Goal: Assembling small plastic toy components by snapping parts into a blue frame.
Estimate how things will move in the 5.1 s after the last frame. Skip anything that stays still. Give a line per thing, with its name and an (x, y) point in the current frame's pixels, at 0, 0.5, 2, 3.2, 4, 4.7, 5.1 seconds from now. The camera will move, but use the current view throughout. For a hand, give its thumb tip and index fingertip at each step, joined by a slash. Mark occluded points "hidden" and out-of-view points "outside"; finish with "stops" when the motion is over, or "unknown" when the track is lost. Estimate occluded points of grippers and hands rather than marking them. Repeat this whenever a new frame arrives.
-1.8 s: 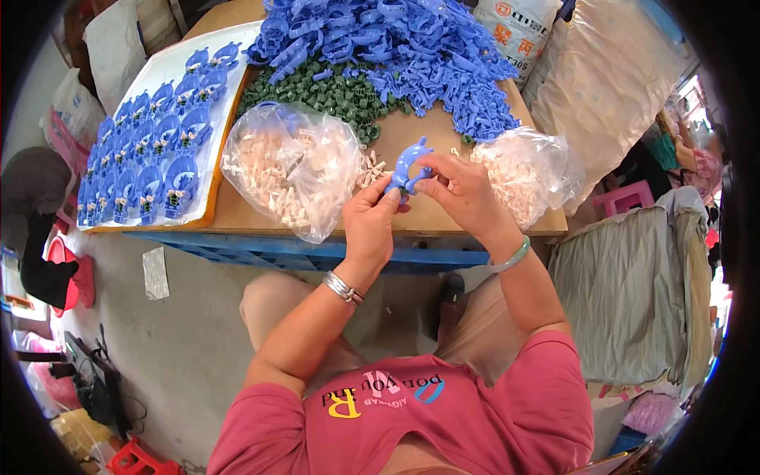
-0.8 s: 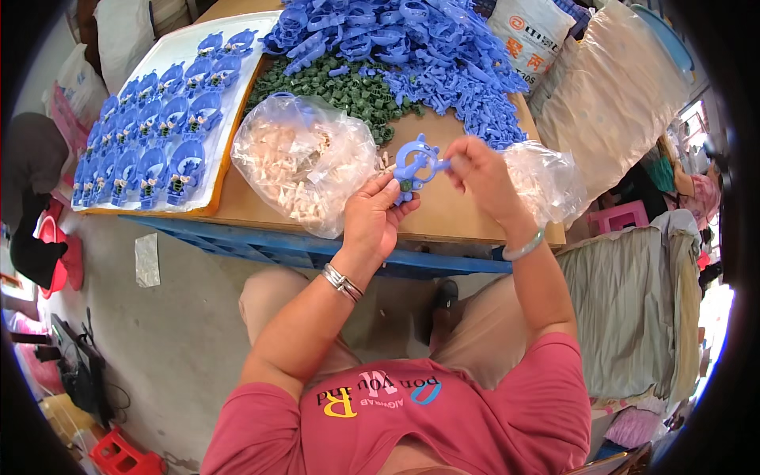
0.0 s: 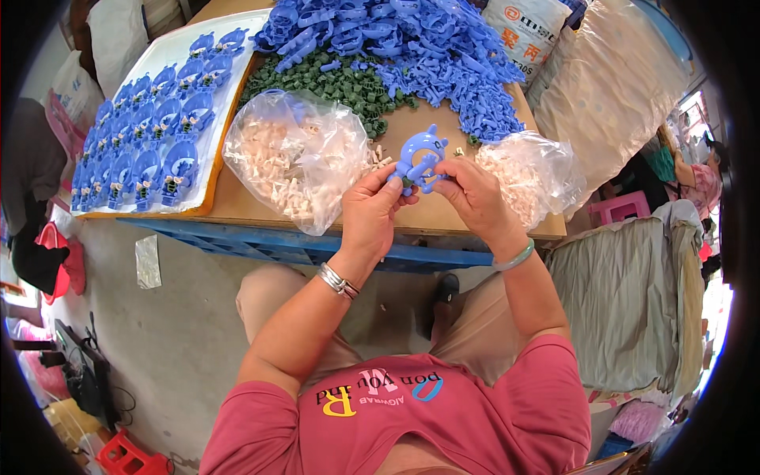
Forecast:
small blue plastic limb piece: (430, 183) (437, 183) (435, 177) (438, 180) (431, 172) (442, 173) (439, 173)
right hand: (437, 185)/(440, 171) (439, 192)/(449, 171) (439, 184)/(450, 161) (443, 183)/(461, 130) (435, 180)/(435, 170) (449, 178)/(449, 174) (447, 184)/(441, 161)

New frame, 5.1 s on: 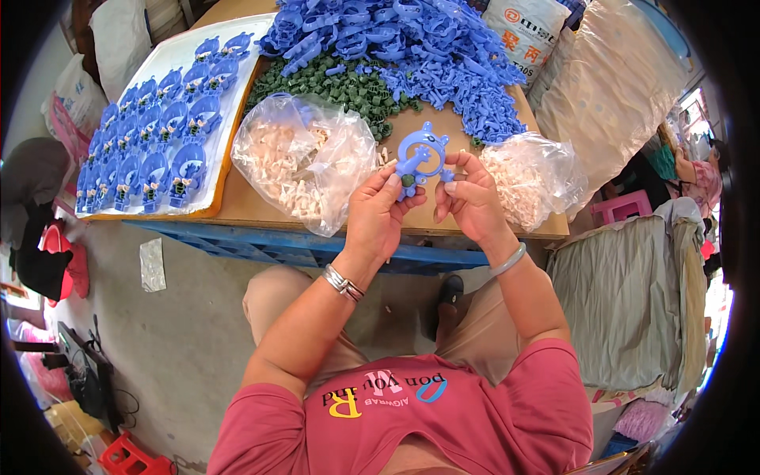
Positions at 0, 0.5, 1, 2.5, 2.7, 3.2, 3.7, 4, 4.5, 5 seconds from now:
left hand: (397, 177)/(405, 163) (402, 179)/(412, 168) (399, 180)/(406, 167) (409, 183)/(414, 167) (411, 186)/(417, 169) (414, 193)/(418, 176) (405, 182)/(408, 164) (407, 183)/(410, 164) (412, 185)/(412, 165) (412, 189)/(413, 169)
right hand: (452, 185)/(446, 162) (436, 188)/(429, 176) (437, 182)/(431, 175) (444, 190)/(448, 165) (446, 188)/(451, 173) (443, 194)/(447, 179) (441, 186)/(439, 150) (439, 181)/(443, 163) (437, 183)/(436, 184) (434, 184)/(434, 189)

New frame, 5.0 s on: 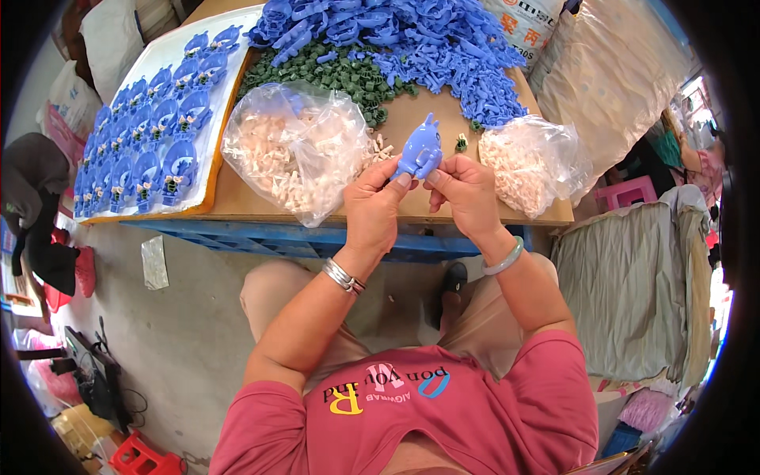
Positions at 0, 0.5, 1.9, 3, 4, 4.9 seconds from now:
blue bear-shaped toy frame: (419, 151) (405, 144) (352, 108) (175, 58) stops
small blue plastic limb piece: (430, 166) (421, 154) (379, 113) hidden hidden hidden
left hand: (408, 176)/(409, 155) (394, 166)/(399, 153) (335, 146)/(350, 123) (173, 59)/(171, 63) (469, 252)/(482, 242) (462, 254)/(464, 246)
right hand: (431, 171)/(432, 175) (436, 160)/(433, 165) (489, 147)/(461, 131) (480, 179)/(470, 168) (451, 151)/(449, 147) (354, 41)/(348, 39)

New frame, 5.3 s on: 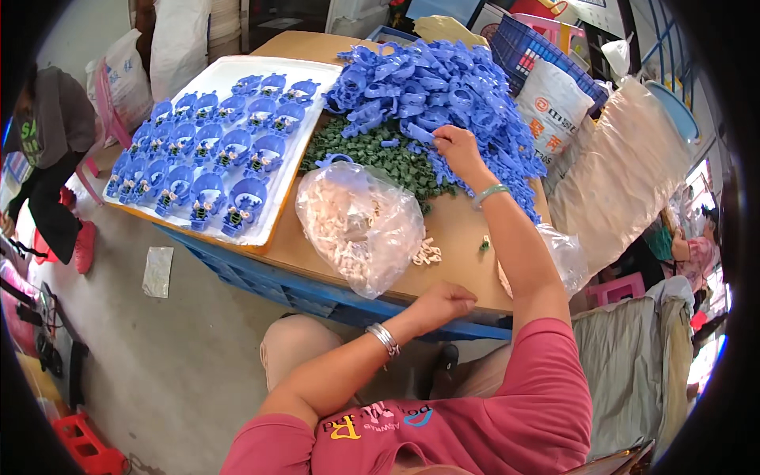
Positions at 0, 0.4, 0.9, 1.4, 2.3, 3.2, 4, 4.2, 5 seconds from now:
blue bear-shaped toy frame: (419, 134) (464, 263) (439, 323) (437, 314) (430, 317) (431, 307) (436, 321) (433, 316) (427, 301)
small dark green plastic piece: (483, 247) (483, 247) (483, 247) (479, 241) hidden (444, 288) (452, 305) (448, 299) (438, 282)
small beige plastic piece: hidden hidden hidden hidden hidden hidden (438, 249) (433, 246) (459, 244)
left hand: (472, 305)/(475, 304) (440, 257)/(461, 253) (430, 301)/(447, 305) (427, 291)/(446, 297) (426, 276)/(452, 299) (422, 270)/(451, 280) (433, 285)/(457, 302) (428, 282)/(454, 299) (419, 270)/(443, 274)
right hand: (437, 143)/(435, 138) (485, 294)/(482, 286) (497, 257)/(496, 251) (488, 240)/(481, 236) (459, 305)/(456, 304) (465, 287)/(460, 273) (449, 253)/(445, 244) (442, 249)/(437, 242) (462, 245)/(461, 241)

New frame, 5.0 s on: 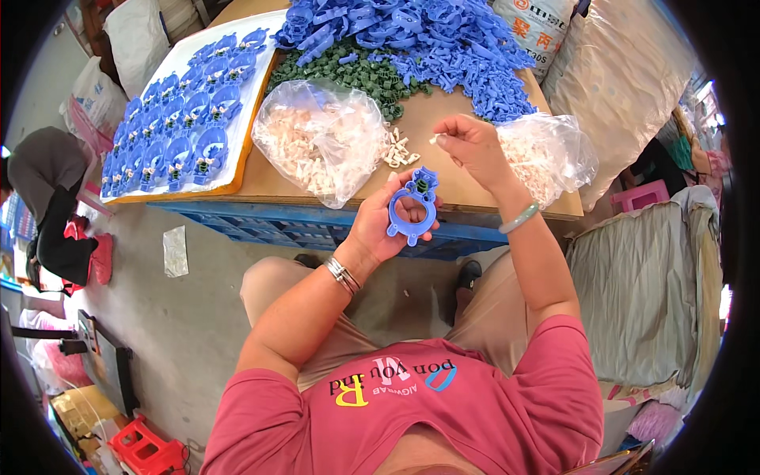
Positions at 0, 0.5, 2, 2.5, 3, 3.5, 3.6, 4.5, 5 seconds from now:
blue bear-shaped toy frame: (412, 207) (418, 221) (427, 167) stops
small dark green plastic piece: (423, 185) (438, 202) (431, 188) (439, 197) hidden hidden hidden hidden hidden
small beige plastic piece: (435, 139) (439, 184) (441, 169) (431, 184) hidden hidden hidden (433, 192) (435, 191)
left hand: (394, 174)/(424, 175) (404, 173)/(437, 181) (415, 181)/(431, 154) (424, 187)/(431, 153) (431, 196)/(429, 156) (429, 196)/(429, 153) (429, 196)/(428, 152) (429, 199)/(429, 154) (428, 196)/(438, 160)
right hand: (439, 139)/(438, 136) (446, 184)/(444, 183) (454, 175)/(448, 165) (451, 195)/(446, 181) (450, 209)/(452, 205) (454, 206)/(445, 195) (454, 207)/(446, 196) (446, 202)/(448, 197) (449, 201)/(450, 194)

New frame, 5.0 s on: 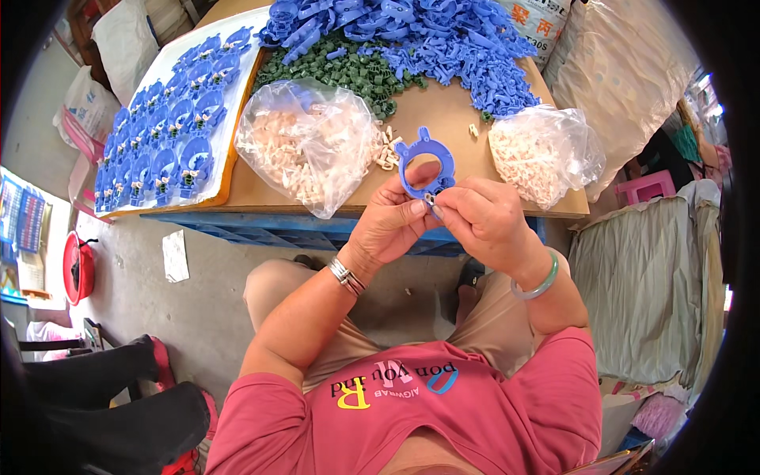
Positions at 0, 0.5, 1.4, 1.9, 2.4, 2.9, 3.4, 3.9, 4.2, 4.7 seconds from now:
small beige plastic piece: (430, 198) (432, 188) (432, 187) (447, 189) (444, 195) (443, 188) (443, 187) stops
left hand: (422, 203)/(433, 162) (414, 182)/(439, 169) (420, 187)/(435, 164) (411, 179)/(434, 164) (419, 190)/(436, 169) (420, 190)/(434, 162) (409, 189)/(430, 165) (411, 193)/(432, 170) (414, 195)/(429, 169) (415, 200)/(427, 167)
right hand: (446, 208)/(447, 201) (451, 191)/(448, 187) (450, 190)/(450, 188) (469, 194)/(467, 191) (460, 203)/(466, 204) (454, 201)/(465, 201) (456, 199)/(463, 198) (451, 199)/(458, 197) (452, 194)/(455, 191) (452, 192)/(459, 190)

